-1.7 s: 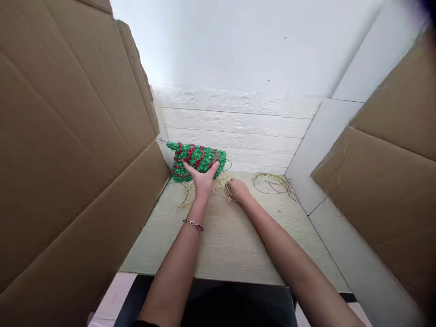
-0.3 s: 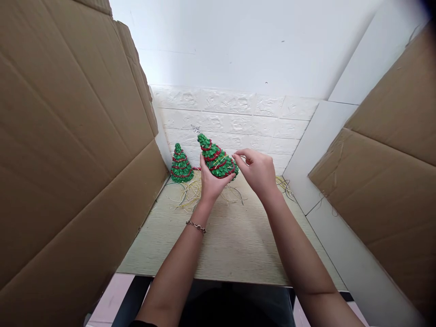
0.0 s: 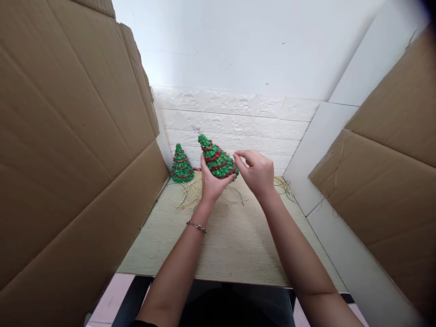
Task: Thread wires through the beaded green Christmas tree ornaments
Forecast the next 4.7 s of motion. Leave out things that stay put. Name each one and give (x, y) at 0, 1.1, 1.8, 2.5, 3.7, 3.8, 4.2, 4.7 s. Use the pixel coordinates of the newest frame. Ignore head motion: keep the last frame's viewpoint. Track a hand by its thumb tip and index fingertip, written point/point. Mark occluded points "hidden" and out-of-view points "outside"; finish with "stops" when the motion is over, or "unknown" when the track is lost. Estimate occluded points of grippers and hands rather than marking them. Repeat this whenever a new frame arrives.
thin pale yellow wire: (232, 159) (225, 165) (232, 164) (239, 162) (236, 167) stops
left hand: (235, 175)/(202, 152) (233, 173)/(203, 152) (237, 178)/(210, 152) (235, 177)/(206, 152) (237, 179)/(212, 153) stops
right hand: (236, 155)/(231, 157) (228, 166)/(228, 173) (227, 165)/(228, 170) (239, 163)/(237, 167) (238, 166)/(237, 171) (235, 166)/(234, 170) (234, 171)/(234, 168) (236, 165)/(237, 174)

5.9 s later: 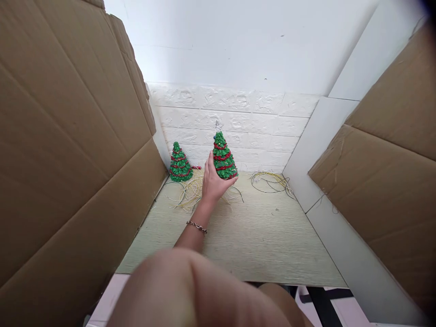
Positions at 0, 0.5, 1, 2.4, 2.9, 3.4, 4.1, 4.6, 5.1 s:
green beaded Christmas tree with silver star: (223, 158) (223, 159) (222, 157) (239, 162) (242, 163) (241, 161) (205, 150) (197, 150) (195, 149)
thin white wire: hidden hidden hidden hidden hidden hidden hidden (208, 193) (225, 186)
left hand: (235, 178)/(211, 150) (236, 178)/(211, 150) (236, 176)/(206, 149) (241, 176)/(228, 151) (244, 183)/(234, 157) (247, 186)/(231, 154) (206, 157)/(203, 144) (179, 152)/(201, 147) (177, 153)/(198, 146)

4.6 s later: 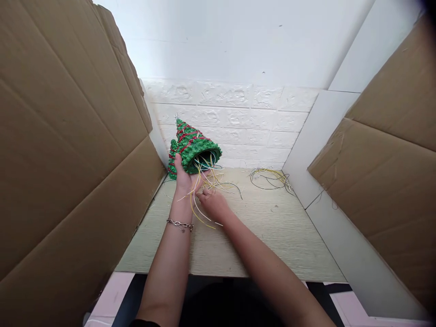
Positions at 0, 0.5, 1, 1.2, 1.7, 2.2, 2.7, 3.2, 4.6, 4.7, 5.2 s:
green beaded Christmas tree with silver star: (193, 147) (191, 146) (198, 148) (201, 149) (206, 150) (206, 150) (206, 152) (208, 153) stops
thin white wire: (206, 191) (224, 184) (258, 175) (257, 175) (260, 178) (265, 185) (269, 168) (262, 184) (236, 172) (238, 174) (253, 167)
thin yellow wire: (213, 185) (217, 183) (253, 178) (250, 178) (244, 183) (248, 180) (260, 158) (234, 221) stops
left hand: (174, 149)/(197, 145) (173, 151)/(194, 144) (179, 152)/(198, 146) (184, 153)/(202, 148) (190, 154)/(205, 150) (191, 155)/(206, 151) (187, 154)/(208, 152) (186, 155)/(210, 152) (184, 156)/(210, 155) (187, 155)/(212, 154) (207, 157)/(210, 150)
right hand: (202, 200)/(195, 201) (222, 177)/(221, 177) (262, 167)/(261, 165) (265, 168)/(262, 166) (262, 163)/(260, 168) (269, 163)/(269, 161) (276, 166)/(278, 166) (265, 166)/(261, 161) (241, 169)/(237, 165) (244, 168)/(241, 166) (263, 137)/(252, 145)

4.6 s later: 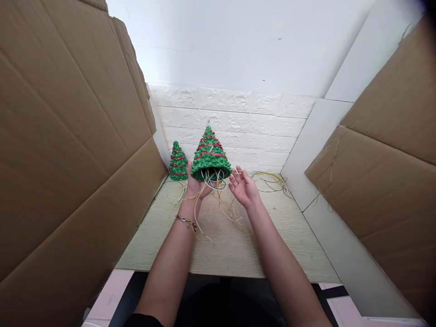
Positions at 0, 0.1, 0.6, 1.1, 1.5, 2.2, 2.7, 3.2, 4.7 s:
green beaded Christmas tree with silver star: (210, 154) (212, 155) (213, 154) (217, 153) (219, 154) (219, 153) (216, 152) stops
thin white wire: (236, 174) (238, 176) (253, 170) (242, 151) (237, 153) (230, 154) (228, 157) (228, 165) (227, 160)
left hand: (187, 157)/(212, 156) (190, 156)/(214, 156) (210, 159)/(211, 152) (228, 165)/(206, 146) (230, 169)/(208, 147) (231, 168)/(211, 147) (229, 166)/(208, 147) stops
right hand: (242, 171)/(238, 167) (245, 170)/(242, 169) (263, 141)/(253, 148) (244, 143)/(237, 152) (238, 151)/(233, 153) (231, 154)/(226, 155) (229, 157)/(223, 158) (229, 165)/(225, 171) (229, 161)/(228, 165)

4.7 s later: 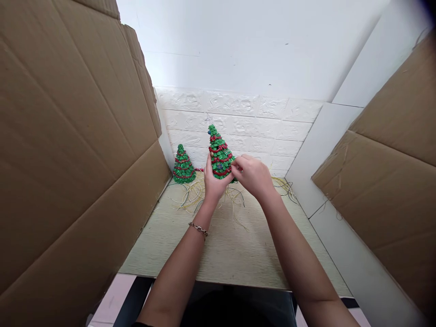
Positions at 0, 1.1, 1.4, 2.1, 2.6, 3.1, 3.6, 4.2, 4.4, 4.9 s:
right hand: (234, 165)/(233, 169) (232, 163)/(230, 165) (231, 162)/(230, 166) (235, 163)/(233, 165) (237, 162)/(235, 165) (234, 162)/(231, 164) (232, 166)/(230, 168) (231, 163)/(223, 162) (234, 162)/(227, 161) (233, 166)/(228, 167)

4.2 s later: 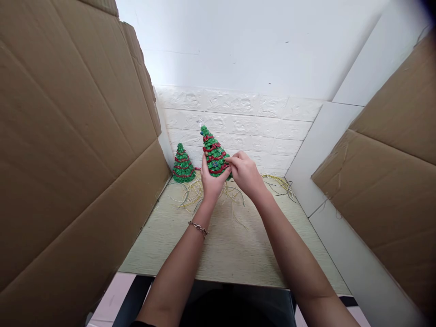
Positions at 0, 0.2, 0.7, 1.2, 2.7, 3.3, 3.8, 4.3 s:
thin white wire: (227, 162) (231, 159) (231, 164) (234, 166) stops
right hand: (231, 162)/(222, 161) (234, 161)/(226, 160) (233, 165)/(228, 167) (237, 166)/(236, 173) (241, 163)/(237, 167) (234, 165)/(233, 160) (236, 163)/(236, 171) (237, 165)/(235, 170)

